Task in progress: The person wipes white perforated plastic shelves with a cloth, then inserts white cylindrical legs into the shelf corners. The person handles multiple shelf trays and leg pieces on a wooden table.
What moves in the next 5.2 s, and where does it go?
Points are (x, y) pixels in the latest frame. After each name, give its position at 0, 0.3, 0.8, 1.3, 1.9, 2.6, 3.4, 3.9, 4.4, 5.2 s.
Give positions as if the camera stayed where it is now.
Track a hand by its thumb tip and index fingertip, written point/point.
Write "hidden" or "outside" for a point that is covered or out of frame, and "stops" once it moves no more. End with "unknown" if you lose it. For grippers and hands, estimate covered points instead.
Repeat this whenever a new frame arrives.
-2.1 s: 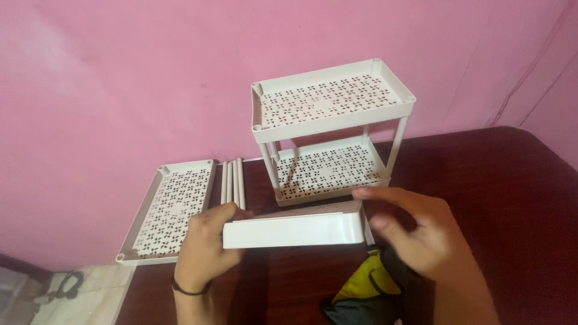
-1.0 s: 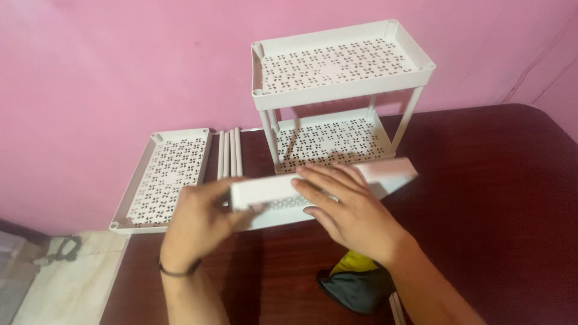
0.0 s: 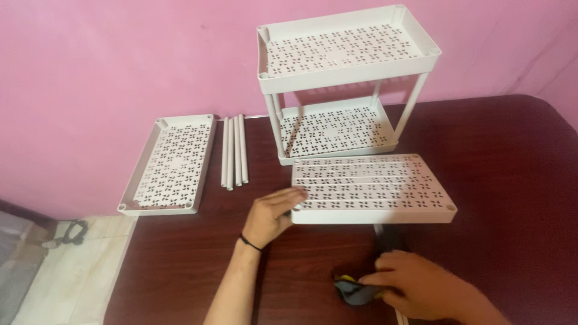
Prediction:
white perforated plastic shelf tray: (370, 188) (382, 189) (348, 174) (345, 169) (350, 171) (354, 169) (354, 174) (336, 175) (320, 185) (303, 187)
gray and yellow cloth: (363, 280) (349, 210) (261, 221) (243, 216) (273, 184) (301, 190) (310, 183) (333, 175) (345, 178) (342, 184)
left hand: (287, 211)/(307, 195) (318, 221)/(314, 199) (296, 205)/(285, 187) (292, 214)/(284, 180) (307, 219)/(303, 184) (302, 221)/(295, 198) (297, 215)/(287, 212) (286, 216)/(275, 185) (245, 189)/(245, 183) (215, 186)/(217, 187)
right hand: (388, 300)/(364, 284) (379, 233)/(355, 217) (294, 192)/(286, 182) (272, 205)/(277, 173) (298, 193)/(303, 183) (299, 179)/(295, 170) (282, 204)/(278, 188) (313, 167)/(310, 164) (324, 161)/(323, 160) (339, 145)/(340, 147)

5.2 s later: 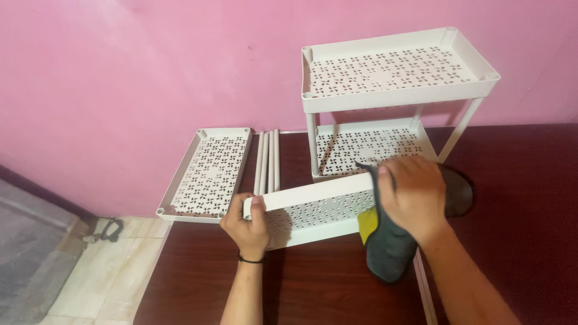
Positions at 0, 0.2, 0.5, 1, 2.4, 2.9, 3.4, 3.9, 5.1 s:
white perforated plastic shelf tray: (341, 206) (341, 206) (340, 207) (334, 205) (445, 209) (428, 198) (395, 186) (362, 188) (395, 192)
gray and yellow cloth: (405, 215) (400, 215) (400, 211) (396, 223) (489, 216) (481, 201) (442, 173) (407, 220) (448, 200)
left hand: (255, 197)/(256, 198) (253, 196)/(257, 198) (256, 196)/(257, 200) (257, 199)/(259, 201) (399, 216)/(385, 179) (380, 213)/(370, 176) (345, 182)/(346, 173) (294, 169)/(307, 174) (336, 188)/(350, 182)
right hand: (384, 168)/(384, 169) (381, 167)/(378, 166) (346, 189)/(345, 175) (413, 174)/(420, 157) (429, 213)/(431, 179) (390, 209)/(382, 179) (413, 173)/(402, 155) (452, 152)/(451, 125) (449, 155)/(439, 135)

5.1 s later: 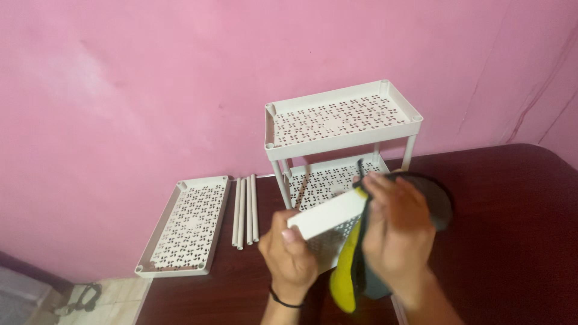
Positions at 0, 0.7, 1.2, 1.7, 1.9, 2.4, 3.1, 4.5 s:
white perforated plastic shelf tray: (339, 227) (319, 224) (358, 215) (359, 236) (358, 219) (355, 216) (348, 216) (330, 227)
gray and yellow cloth: (379, 230) (364, 231) (390, 223) (380, 233) (366, 221) (353, 217) (347, 233) (353, 231)
left hand: (285, 230)/(304, 222) (237, 229)/(266, 218) (255, 207)/(251, 191) (295, 238)/(292, 215) (294, 236)/(287, 221) (288, 233)/(288, 217) (289, 239)/(282, 227) (301, 223)/(282, 224)
right hand: (374, 192)/(364, 175) (382, 190)/(381, 169) (360, 189)/(354, 176) (320, 225)/(304, 215) (306, 234)/(287, 223) (307, 240)/(290, 225) (324, 223)/(307, 207) (368, 193)/(359, 181)

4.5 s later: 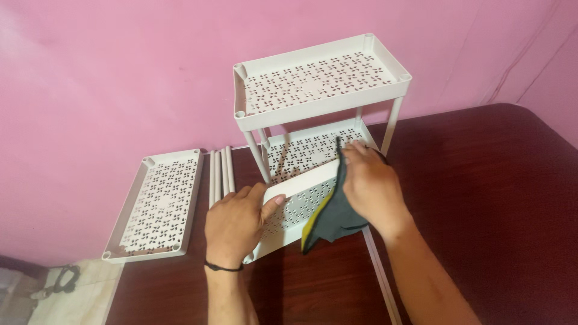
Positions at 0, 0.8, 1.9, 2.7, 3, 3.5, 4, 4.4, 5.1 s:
white perforated plastic shelf tray: (314, 200) (312, 204) (313, 200) (331, 234) (325, 253) (326, 230) stops
gray and yellow cloth: (339, 203) (330, 199) (338, 201) (365, 212) (379, 264) (340, 241) (340, 240) (350, 229) (350, 229)
left hand: (283, 198)/(262, 200) (287, 202)/(262, 197) (285, 198)/(264, 199) (289, 251)/(282, 245) (309, 280)/(301, 254) (306, 275)/(303, 261) (310, 287)/(295, 270) (294, 242)/(287, 234) (278, 238)/(276, 232)
right hand: (355, 161)/(344, 149) (307, 180)/(301, 169) (345, 155)/(345, 152) (359, 154)/(357, 154) (321, 210)/(326, 209) (309, 193)/(307, 182) (320, 225)/(321, 198) (298, 232)/(296, 225) (295, 228)/(293, 226)

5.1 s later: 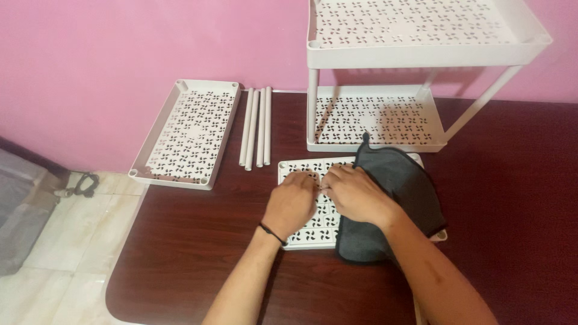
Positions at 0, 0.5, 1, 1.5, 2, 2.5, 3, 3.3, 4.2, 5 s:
left hand: (311, 196)/(310, 190) (313, 195)/(311, 192) (306, 181)/(304, 180) (312, 192)/(309, 189) (313, 186)/(311, 176) (312, 180)/(309, 175) (335, 210)/(333, 195) (317, 193)/(317, 184) (324, 197)/(327, 191) (330, 227)/(306, 165)
right hand: (331, 191)/(329, 188) (326, 190)/(329, 186) (337, 171)/(337, 171) (339, 192)/(341, 190) (345, 175)/(348, 170) (346, 193)/(343, 181) (352, 198)/(343, 186) (350, 170)/(348, 165) (345, 183)/(337, 177) (357, 187)/(365, 184)

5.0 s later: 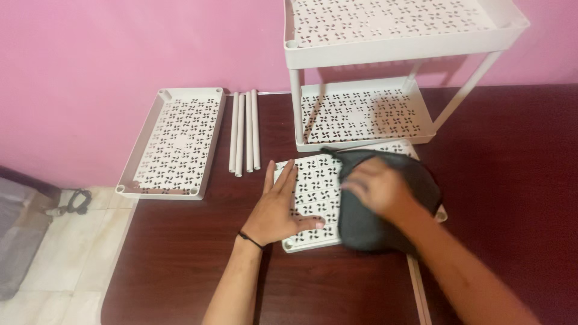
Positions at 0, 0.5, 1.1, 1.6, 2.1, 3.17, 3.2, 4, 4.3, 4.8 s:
white perforated plastic shelf tray: (356, 193) (353, 199) (370, 201) (367, 202) (370, 202) (373, 207) (374, 207) (374, 212) (368, 215) (369, 215)
gray and yellow cloth: (384, 200) (395, 200) (356, 194) (383, 195) (388, 198) (411, 203) (412, 204) (394, 210) (386, 214) (375, 222)
left hand: (322, 228)/(294, 167) (301, 247)/(284, 171) (306, 251)/(282, 169) (306, 203)/(302, 196) (295, 193)/(294, 188) (345, 235)/(341, 222) (346, 237)/(342, 222) (311, 218)/(315, 207) (332, 252)/(329, 237) (330, 244)/(324, 240)
right hand: (347, 184)/(355, 181) (411, 146)/(409, 140) (321, 200)/(307, 184) (350, 185)/(340, 177) (359, 205)/(346, 208) (386, 182)/(376, 171) (385, 183)/(376, 171) (358, 244)/(356, 238) (345, 245)/(349, 240) (341, 205)/(340, 204)

